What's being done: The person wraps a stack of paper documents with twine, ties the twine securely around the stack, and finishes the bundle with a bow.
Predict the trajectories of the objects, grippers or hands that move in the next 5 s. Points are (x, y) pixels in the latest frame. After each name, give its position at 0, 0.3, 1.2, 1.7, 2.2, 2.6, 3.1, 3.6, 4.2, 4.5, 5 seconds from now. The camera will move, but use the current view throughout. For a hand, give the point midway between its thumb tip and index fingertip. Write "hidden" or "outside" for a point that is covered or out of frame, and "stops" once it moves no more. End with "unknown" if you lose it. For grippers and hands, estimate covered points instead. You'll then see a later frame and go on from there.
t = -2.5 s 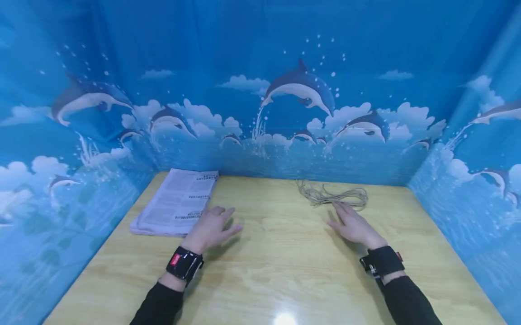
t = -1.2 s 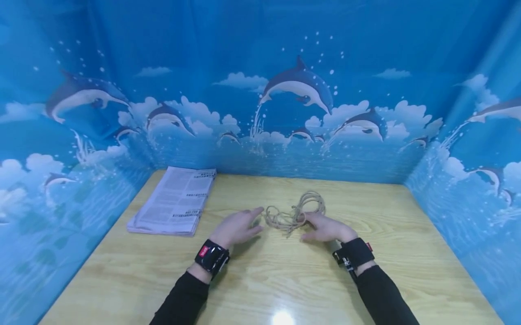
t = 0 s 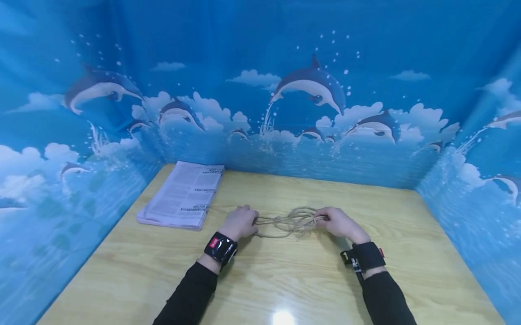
brown twine: (289, 222) (292, 218) (301, 228) (302, 229) (301, 227) (296, 234) (288, 234) (284, 240) (280, 236) stops
left hand: (254, 229) (242, 227) (230, 203) (243, 229) (235, 241) (206, 246) (172, 247) (143, 241) (145, 226) (155, 217) (215, 224)
right hand: (313, 220) (335, 201) (363, 201) (327, 228) (334, 234) (344, 237) (366, 239) (387, 232) (336, 223) (326, 233) (327, 233)

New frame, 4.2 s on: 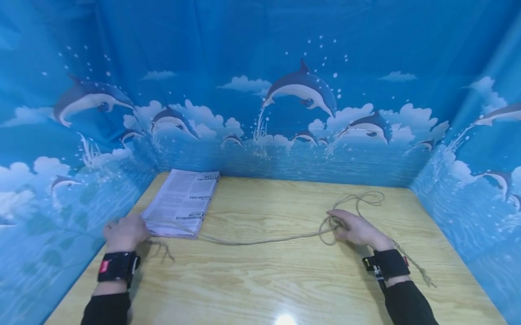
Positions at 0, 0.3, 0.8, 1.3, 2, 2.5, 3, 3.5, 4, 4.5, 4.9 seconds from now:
brown twine: (277, 240) (277, 240) (279, 239) (279, 240) (283, 256) (286, 250) stops
left hand: (140, 236) (150, 226) (212, 231) (225, 240) (195, 249) (186, 249) (177, 250) (173, 247) (180, 241) (165, 217) (157, 217)
right hand: (332, 225) (323, 234) (324, 235) (324, 236) (352, 242) (380, 252) (401, 254) unknown

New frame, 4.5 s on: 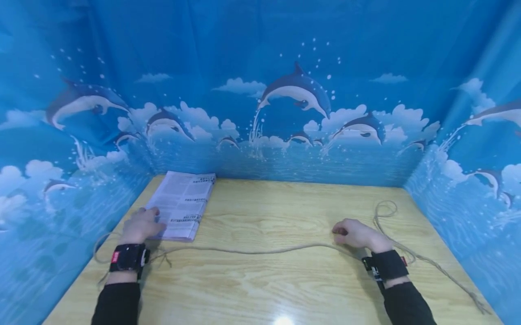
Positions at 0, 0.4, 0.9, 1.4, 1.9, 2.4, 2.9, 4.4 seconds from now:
stack of printed papers: (174, 206) (175, 206) (181, 207) (195, 211) (213, 216) (216, 216) (237, 214) (265, 211)
left hand: (161, 220) (153, 220) (158, 223) (169, 221) (181, 220) (174, 217) (196, 207) (201, 256)
right hand: (332, 237) (308, 235) (305, 236) (303, 236) (291, 237) (289, 235) (293, 225) (318, 245)

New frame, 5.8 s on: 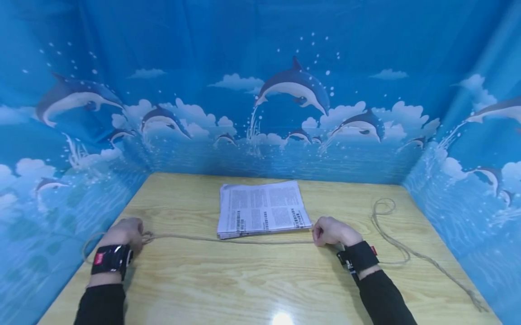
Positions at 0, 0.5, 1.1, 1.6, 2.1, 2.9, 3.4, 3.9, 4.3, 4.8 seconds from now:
stack of printed papers: (262, 209) (262, 209) (262, 209) (262, 209) (262, 209) (262, 209) (263, 208) (265, 205) (266, 203) (268, 197)
right hand: (316, 244) (315, 242) (319, 243) (322, 239) (303, 229) (299, 218) (297, 210) (299, 199) (296, 200) (304, 196)

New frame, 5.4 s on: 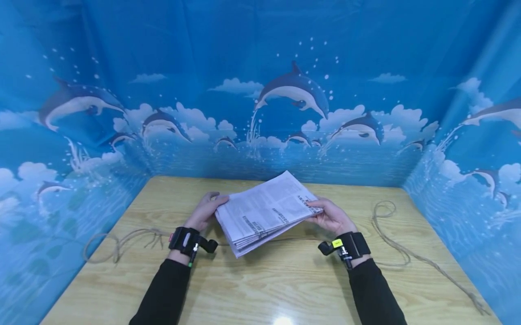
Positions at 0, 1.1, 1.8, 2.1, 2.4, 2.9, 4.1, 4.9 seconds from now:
brown twine: (281, 240) (281, 240) (281, 240) (281, 240) (281, 240) (279, 238) (276, 219) (274, 217)
stack of printed papers: (268, 211) (274, 220) (279, 233) (277, 232) (277, 233) (277, 233) (276, 223) (276, 224)
left hand: (222, 196) (245, 205) (252, 236) (248, 234) (238, 238) (236, 239) (242, 221) (242, 216)
right hand: (303, 200) (295, 199) (299, 207) (303, 210) (309, 229) (310, 233) (310, 218) (307, 212)

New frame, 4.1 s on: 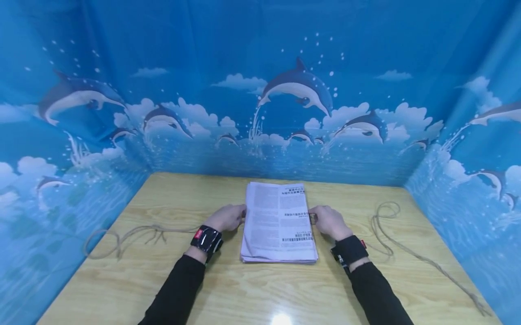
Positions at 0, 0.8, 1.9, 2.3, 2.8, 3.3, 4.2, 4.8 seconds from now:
brown twine: (278, 218) (277, 216) (277, 218) (276, 218) (276, 220) (276, 221) (274, 204) (269, 194)
left hand: (243, 219) (243, 214) (242, 213) (242, 213) (232, 218) (220, 197) (251, 185) (268, 189)
right hand: (311, 217) (308, 211) (308, 214) (307, 216) (315, 217) (328, 203) (295, 183) (265, 199)

